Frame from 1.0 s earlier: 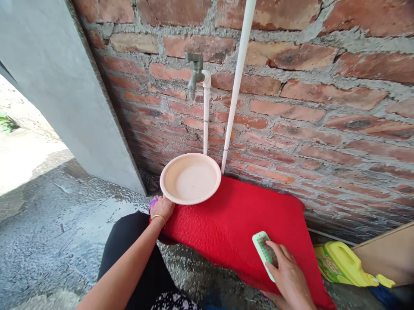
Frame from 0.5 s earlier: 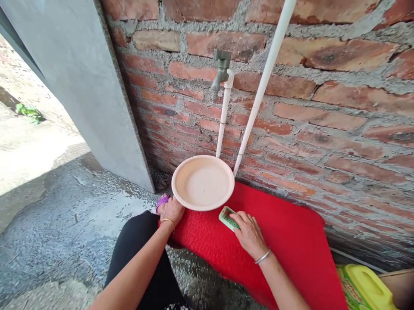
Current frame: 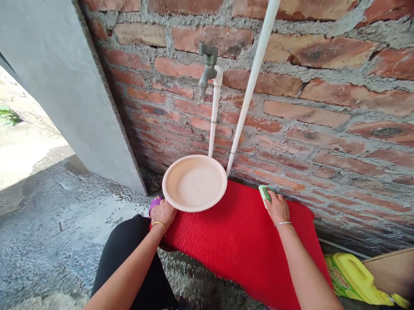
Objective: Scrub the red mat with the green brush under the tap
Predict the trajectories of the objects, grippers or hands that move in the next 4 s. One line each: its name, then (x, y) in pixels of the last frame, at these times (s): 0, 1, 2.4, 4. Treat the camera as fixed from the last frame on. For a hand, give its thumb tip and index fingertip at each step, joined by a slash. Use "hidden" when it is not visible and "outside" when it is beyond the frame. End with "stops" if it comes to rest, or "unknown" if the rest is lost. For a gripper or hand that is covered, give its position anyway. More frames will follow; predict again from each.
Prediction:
light green scrub brush: (267, 196) (281, 214) (281, 250) (298, 284)
right hand: (267, 198)/(267, 192) (283, 216)/(282, 209) (283, 251)/(278, 239) (300, 289)/(296, 272)

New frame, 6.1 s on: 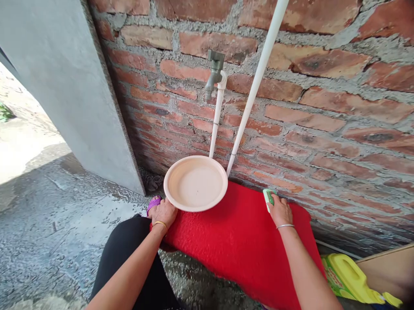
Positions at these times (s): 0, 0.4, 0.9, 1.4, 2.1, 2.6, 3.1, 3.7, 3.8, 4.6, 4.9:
light green scrub brush: (270, 200) (310, 232) (259, 229) (288, 247) (322, 274) (327, 274) (332, 274) (317, 273) (285, 257) (297, 272) (230, 246)
right hand: (270, 201)/(271, 195) (309, 232)/(312, 226) (260, 235)/(255, 223) (289, 253)/(287, 241) (322, 274)/(324, 265) unknown

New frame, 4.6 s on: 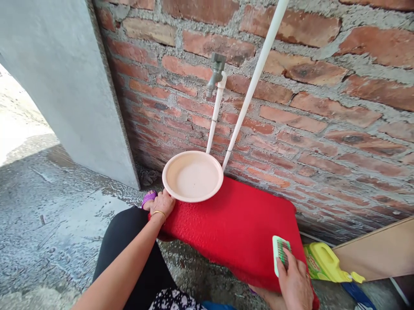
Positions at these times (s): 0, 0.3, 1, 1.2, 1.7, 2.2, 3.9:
light green scrub brush: (281, 256) (223, 234) (278, 235) (225, 227) (229, 193) (290, 218) (249, 249)
right hand: (280, 256)/(282, 248) (224, 241)/(220, 231) (276, 235)/(277, 228) (230, 235)/(224, 226) (231, 198)/(228, 190) (290, 218)/(294, 214) (253, 257)/(251, 245)

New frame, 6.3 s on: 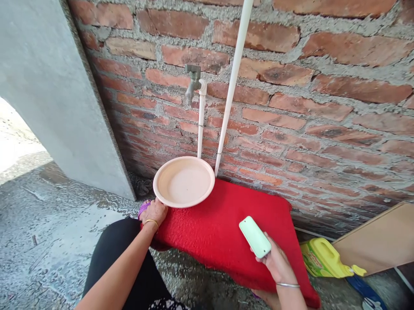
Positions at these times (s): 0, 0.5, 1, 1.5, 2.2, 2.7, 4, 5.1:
light green scrub brush: (255, 237) (261, 237) (249, 234) (258, 235) (280, 242) (263, 244) (218, 229) (254, 220)
right hand: (263, 233)/(258, 231) (273, 234)/(274, 233) (246, 242)/(245, 233) (255, 242)/(255, 232) (273, 244)/(277, 239) (256, 248)/(259, 240) (216, 239)/(214, 229) (249, 224)/(251, 219)

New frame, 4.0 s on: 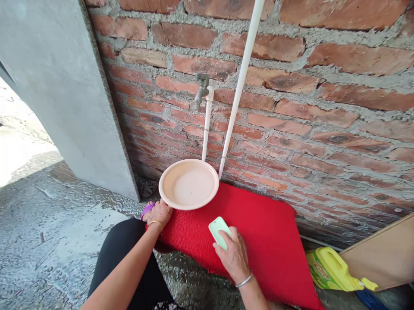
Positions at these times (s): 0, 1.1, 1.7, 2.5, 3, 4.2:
light green scrub brush: (221, 232) (258, 225) (262, 255) (311, 279) (304, 276) (206, 234)
right hand: (218, 243)/(217, 232) (252, 229)/(255, 224) (258, 264)/(259, 255) (304, 280)/(307, 276) (298, 278)/(300, 272) (208, 248)/(204, 235)

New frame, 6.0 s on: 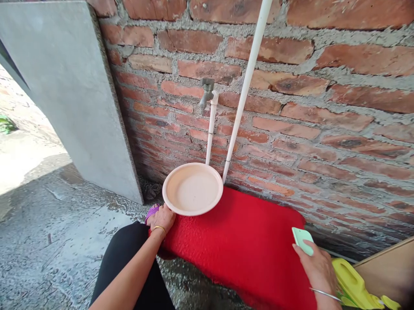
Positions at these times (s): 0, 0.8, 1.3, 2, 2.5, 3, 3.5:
light green scrub brush: (304, 242) (295, 228) (233, 193) (286, 209) (249, 202) (305, 229) (230, 210)
right hand: (297, 242)/(300, 241) (291, 226)/(298, 227) (232, 199)/(232, 193) (281, 211)/(284, 209) (247, 208)/(247, 203) (299, 226)/(303, 228) (229, 219)/(228, 210)

